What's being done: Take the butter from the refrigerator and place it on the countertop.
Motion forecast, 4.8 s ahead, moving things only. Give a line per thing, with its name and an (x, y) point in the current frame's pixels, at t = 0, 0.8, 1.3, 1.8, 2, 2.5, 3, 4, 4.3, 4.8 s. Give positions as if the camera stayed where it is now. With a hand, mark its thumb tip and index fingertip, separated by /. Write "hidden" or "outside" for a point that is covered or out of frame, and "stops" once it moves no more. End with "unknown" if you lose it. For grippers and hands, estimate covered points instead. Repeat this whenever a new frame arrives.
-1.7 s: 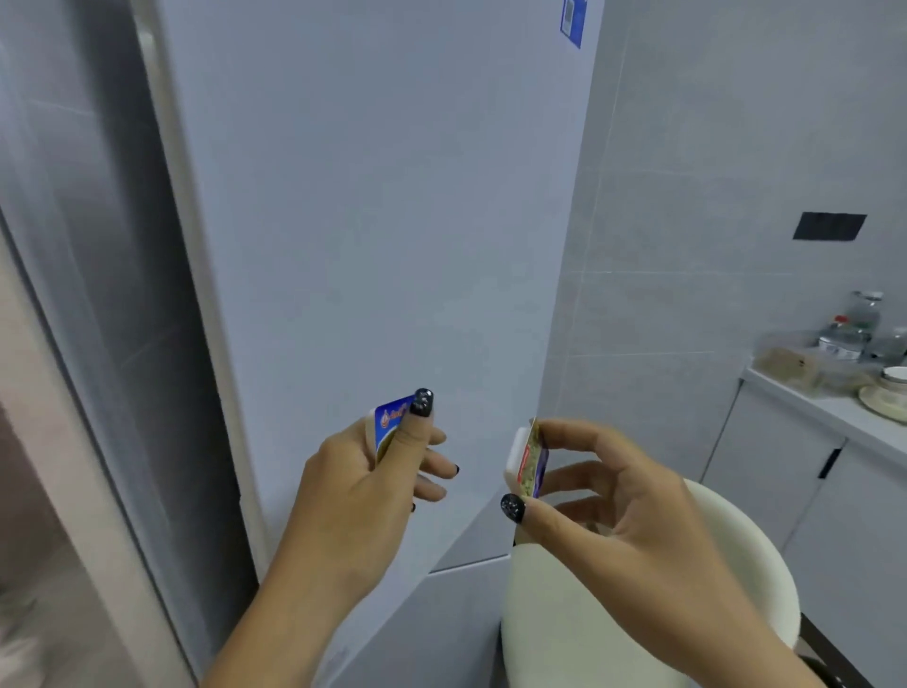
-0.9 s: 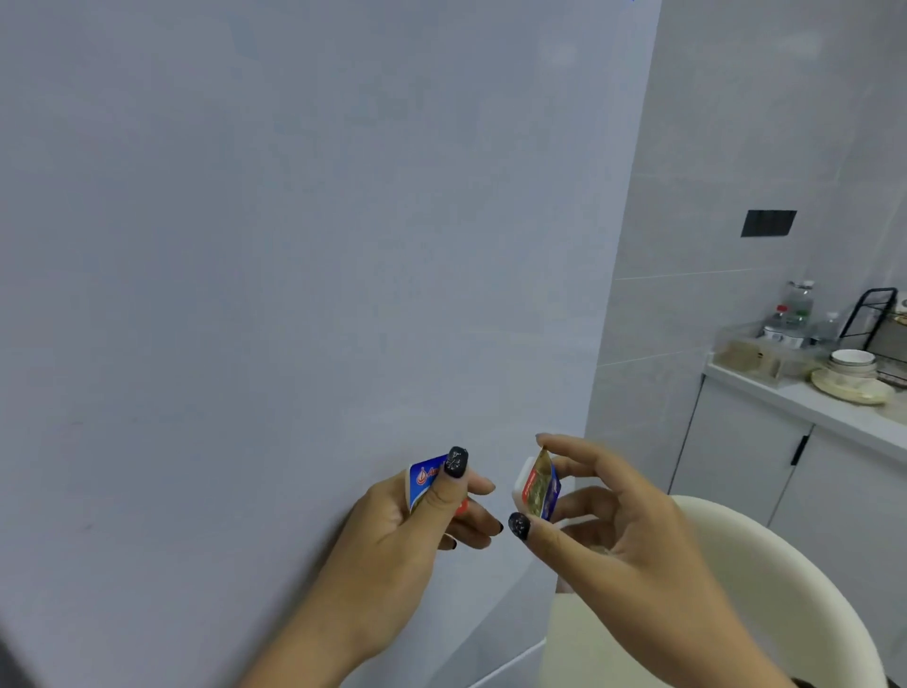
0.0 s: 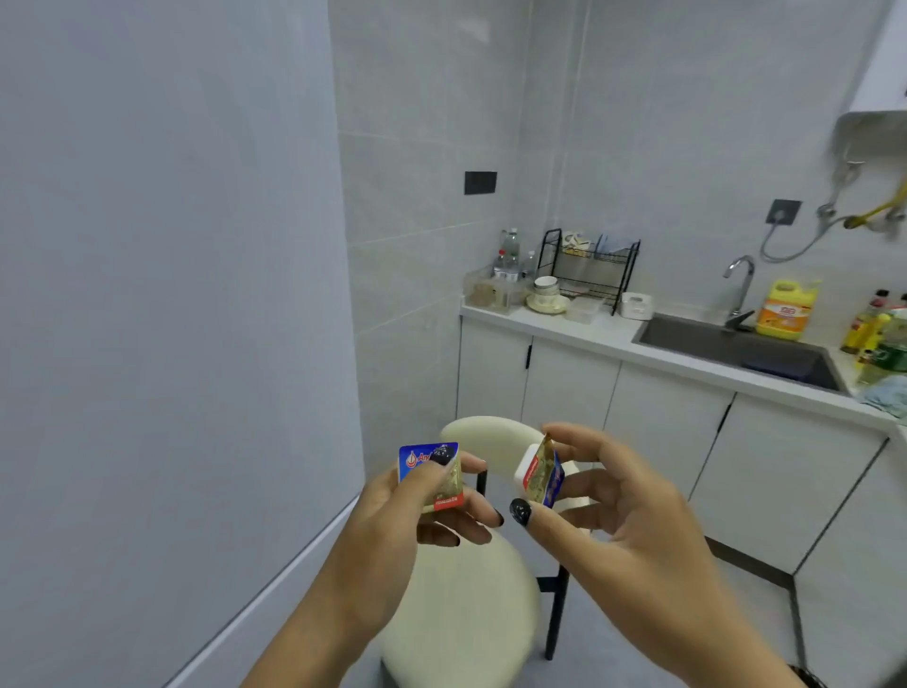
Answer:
blue and gold butter packet: (429, 477) outside hidden hidden hidden hidden hidden hidden hidden hidden
blue and gold butter packet: (540, 472) outside hidden hidden hidden hidden hidden hidden hidden hidden
left hand: (460, 453)/(484, 469) outside unknown
right hand: (516, 521)/(526, 448) outside unknown

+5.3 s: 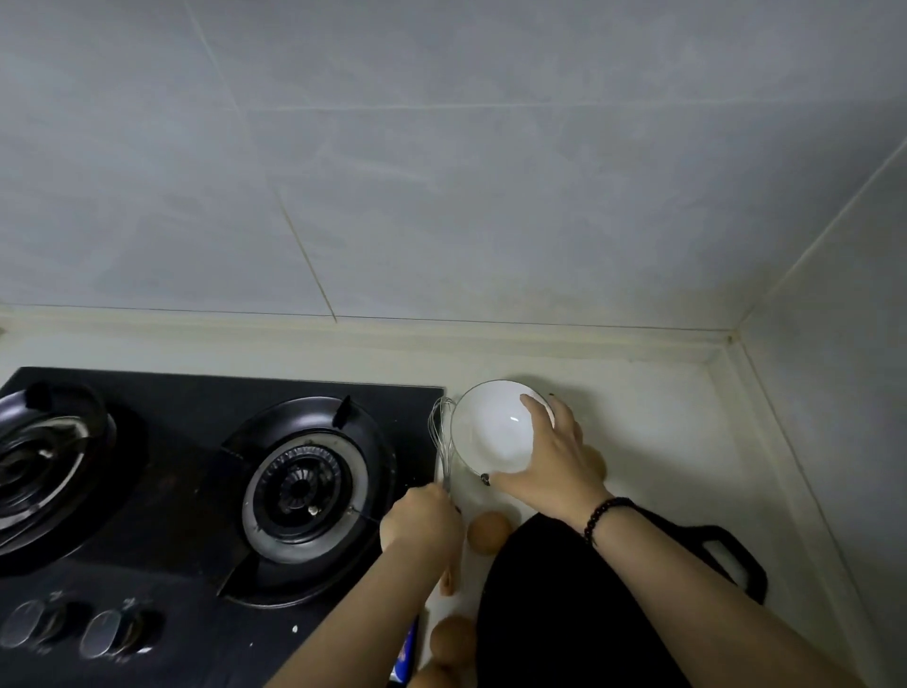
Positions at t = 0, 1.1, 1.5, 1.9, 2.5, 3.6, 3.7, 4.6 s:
white bowl: (500, 428) (480, 376) stops
whisk with wooden handle: (446, 482) (429, 420) (481, 423) (524, 409) (514, 397) (522, 408) stops
black griddle pan: (602, 627) (602, 627) (602, 627) (602, 627) (602, 627) (602, 627) (602, 627) (618, 669)
brown egg: (594, 462) (594, 462) (594, 462) (594, 462) (594, 462) (585, 494) (564, 531) (500, 626)
left hand: (446, 500)/(439, 501) (443, 439)/(437, 462) (493, 444)/(481, 464) (463, 473)/(464, 466) (428, 509)/(438, 500) (444, 542)/(460, 531) (455, 557)/(467, 547) (495, 596)/(514, 618)
right hand: (485, 474)/(522, 389) (468, 378)/(514, 344) (481, 423)/(476, 421) (526, 401)/(520, 406) (525, 380)/(527, 384) (561, 502)/(580, 484) (538, 545)/(570, 509) outside/(656, 658)

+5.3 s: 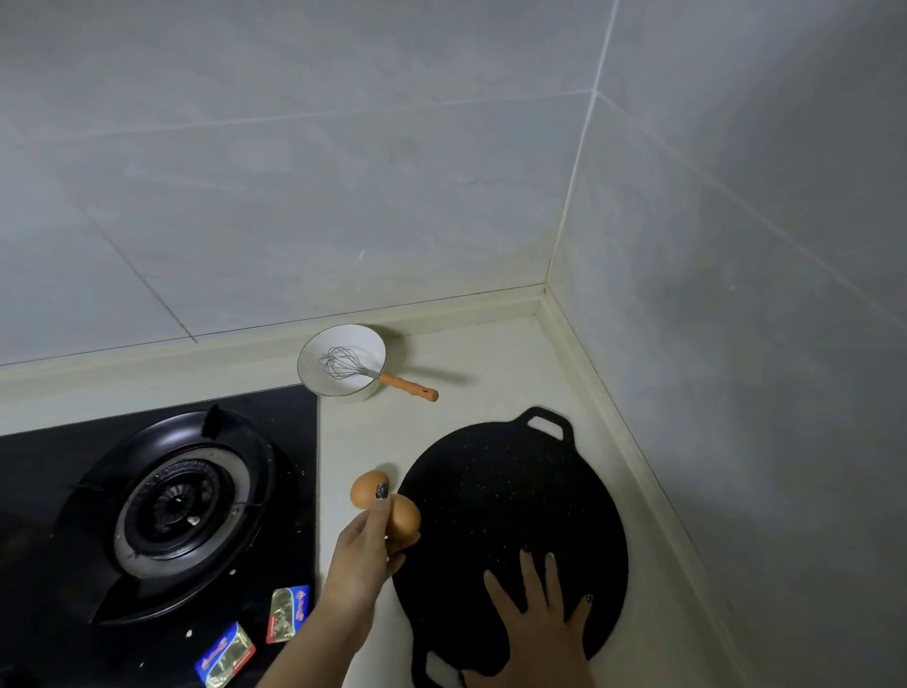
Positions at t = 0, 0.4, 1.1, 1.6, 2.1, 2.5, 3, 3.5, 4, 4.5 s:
black griddle pan: (507, 550) (510, 498) (490, 428) stops
brown egg: (400, 518) (409, 511) (371, 489) (389, 492) (360, 468) (380, 439) (365, 413) (361, 411) (359, 421) (359, 421)
brown egg: (370, 489) (370, 489) (370, 489) (370, 489) (370, 489) (371, 488) (337, 425) (339, 426) (326, 420) (326, 420)
left hand: (387, 496)/(404, 506) (395, 494)/(414, 500) (355, 471)/(374, 480) (385, 477)/(394, 479) (329, 485)/(334, 481) (378, 491)/(372, 456) (341, 430)/(328, 417) (339, 432)/(328, 416) (303, 560)/(301, 532) (329, 658)/(335, 609)
right hand: (451, 657)/(487, 563) (524, 609)/(508, 518) (519, 509)/(496, 437) (422, 480)/(418, 435) (355, 483)/(355, 451) (371, 450)/(381, 432) (359, 421)/(372, 403) (354, 420)/(364, 409) (363, 506)/(363, 483) (353, 597)/(323, 581)

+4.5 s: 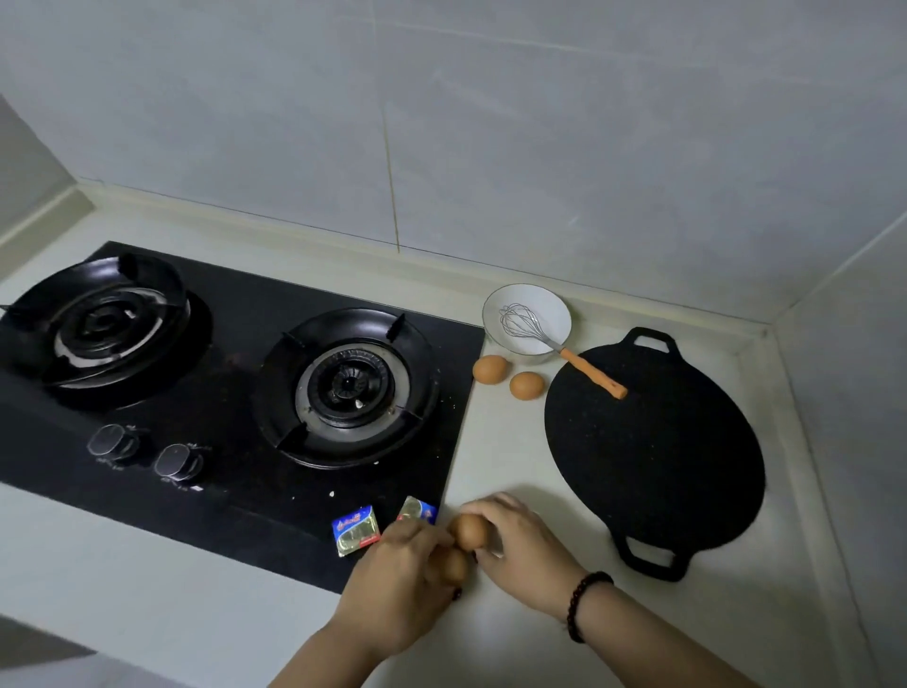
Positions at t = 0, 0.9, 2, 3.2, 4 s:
blue and gold butter packet: (356, 531) hidden hidden (464, 476) (483, 450)
blue and gold butter packet: (417, 514) (417, 514) (417, 514) (523, 466) (514, 451)
brown egg: (471, 532) (530, 418) (519, 414) stops
brown egg: (449, 566) (486, 414) (484, 404) stops
left hand: (453, 585)/(460, 543) (495, 422)/(489, 392) (391, 513)/(391, 475) (458, 489)/(462, 459) (489, 477)/(476, 444)
right hand: (479, 542)/(456, 512) (528, 433)/(531, 402) (481, 477)/(486, 449) (512, 480)/(513, 457) (511, 472)/(511, 450)

